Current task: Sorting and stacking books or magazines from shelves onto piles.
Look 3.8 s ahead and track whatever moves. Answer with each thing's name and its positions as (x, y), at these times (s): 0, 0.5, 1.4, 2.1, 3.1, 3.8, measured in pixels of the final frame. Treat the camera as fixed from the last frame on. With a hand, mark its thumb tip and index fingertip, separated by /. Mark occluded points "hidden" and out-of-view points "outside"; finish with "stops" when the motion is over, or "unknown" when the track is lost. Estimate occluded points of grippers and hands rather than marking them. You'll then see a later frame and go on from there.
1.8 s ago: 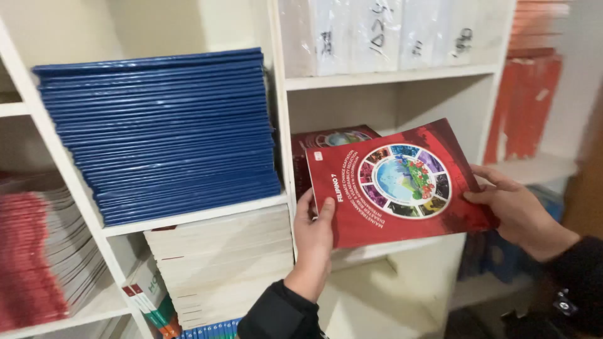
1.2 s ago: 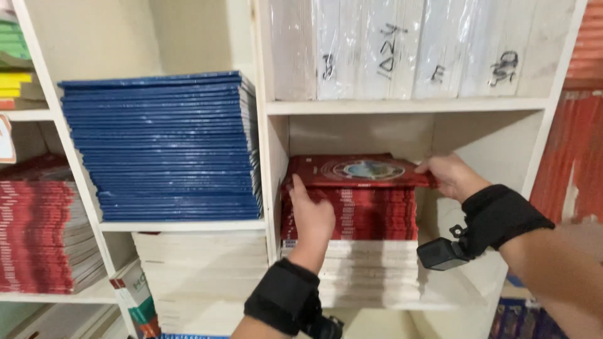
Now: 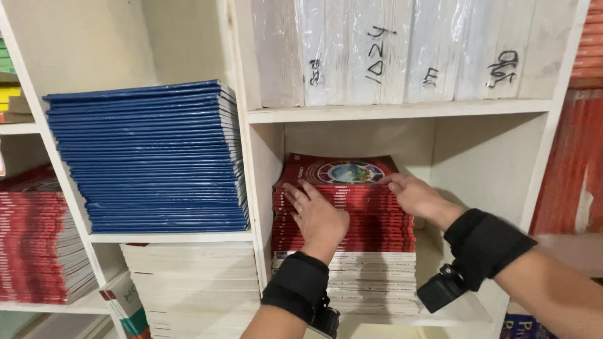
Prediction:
red Filipino 7 book: (339, 173) (334, 171) (325, 174) (325, 174) hidden hidden
left hand: (346, 212)/(296, 181) (337, 219)/(303, 186) (72, 333)/(101, 300) (108, 310)/(112, 290) (124, 303)/(137, 285) (113, 333)/(108, 294)
right hand: (390, 184)/(381, 184) (373, 185)/(368, 176) (156, 313)/(162, 299) (112, 308)/(119, 289) (102, 299)/(121, 265) (95, 308)/(120, 271)

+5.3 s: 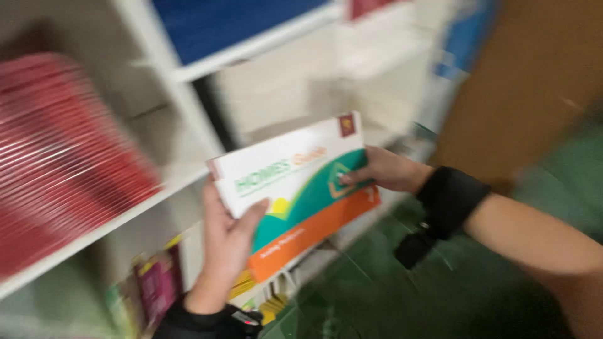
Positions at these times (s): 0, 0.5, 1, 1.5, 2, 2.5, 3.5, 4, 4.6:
HOMES Guide Araling Panlipunan books: (297, 193) (391, 236) outside outside outside outside outside outside outside
left hand: (262, 204)/(234, 172) (361, 224)/(370, 202) (476, 329)/(479, 307) outside (585, 327)/(580, 296) outside/(597, 307) outside/(594, 326) outside outside
right hand: (344, 181)/(331, 169) (441, 258)/(449, 237) outside outside outside outside outside outside outside

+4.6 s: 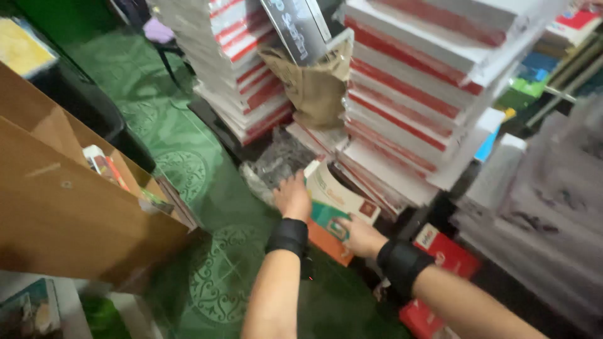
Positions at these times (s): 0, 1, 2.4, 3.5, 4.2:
HOMES Guide Araling Panlipunan books: (334, 212) (322, 205) (326, 201) stops
crumpled clear plastic wrap: (273, 169) (271, 165) (368, 200) (483, 127) (474, 131)
left hand: (300, 187)/(301, 171) (275, 182)/(250, 194) (361, 197)/(358, 186) (487, 166)/(475, 125) (479, 169)/(476, 149)
right hand: (345, 242)/(333, 223) (312, 194)/(307, 172) (379, 193)/(374, 184) (450, 229)/(450, 221) (454, 226)/(451, 221)

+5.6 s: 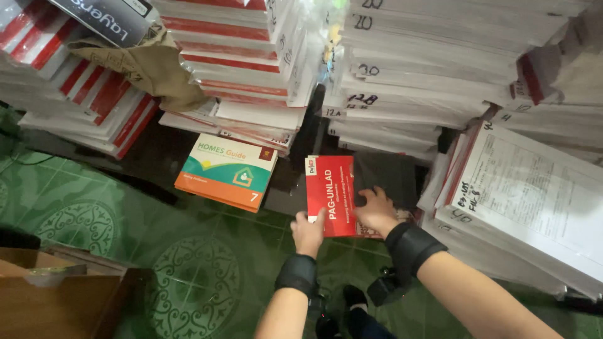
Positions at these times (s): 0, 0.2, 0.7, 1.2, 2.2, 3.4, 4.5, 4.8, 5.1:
red PAG-UNLAD books with black pouch: (356, 196) (356, 195) (344, 196) (344, 196) (344, 196) (344, 196) (344, 198) (343, 189) (335, 187)
stack of plastic-wrapped white printed papers: (528, 205) (528, 205) (528, 205) (528, 205) (506, 210) (572, 203) hidden hidden hidden
left hand: (325, 212)/(305, 214) (322, 209)/(302, 216) (332, 184)/(323, 176) (392, 193)/(394, 201) (416, 204)/(420, 203) (495, 223)/(485, 235) (360, 215)/(349, 218) (344, 214)/(332, 219) (330, 213)/(317, 216)
right hand: (352, 209)/(362, 191) (351, 211)/(360, 192) (356, 190)/(354, 180) (414, 204)/(402, 194) (465, 231)/(430, 198) (567, 252)/(516, 221) (371, 186)/(358, 149) (364, 189)/(360, 150) (354, 191)/(362, 152)

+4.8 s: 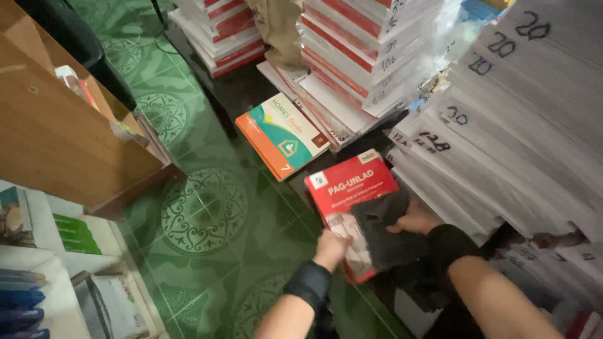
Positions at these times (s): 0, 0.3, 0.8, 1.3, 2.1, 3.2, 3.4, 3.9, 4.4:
red PAG-UNLAD books with black pouch: (366, 215) (360, 208) (357, 209) (347, 223) hidden hidden hidden hidden hidden
left hand: (352, 237)/(340, 235) (341, 228)/(328, 223) (294, 220)/(279, 208) (149, 275)/(125, 267) unknown
right hand: (386, 229)/(407, 193) (375, 224)/(409, 195) (318, 222)/(319, 180) (193, 251)/(174, 205) unknown

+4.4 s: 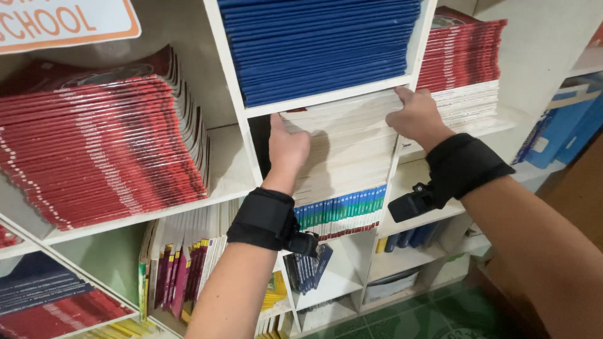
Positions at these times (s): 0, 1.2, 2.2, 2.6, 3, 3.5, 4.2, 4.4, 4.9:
HOMES Guide Mathematics books: (339, 106) (344, 109) (329, 112) (340, 123) (337, 130) (355, 192) (423, 315) outside outside
left hand: (302, 133)/(277, 99) (307, 134)/(281, 109) (289, 133)/(264, 110) (279, 130)/(275, 120) (278, 133)/(288, 132) (300, 193)/(288, 187) (379, 300)/(390, 294) outside/(400, 332) outside
right hand: (393, 118)/(402, 87) (394, 124)/(413, 90) (387, 131)/(389, 96) (413, 122)/(410, 110) (395, 114)/(390, 119) (412, 185)/(410, 180) outside outside outside

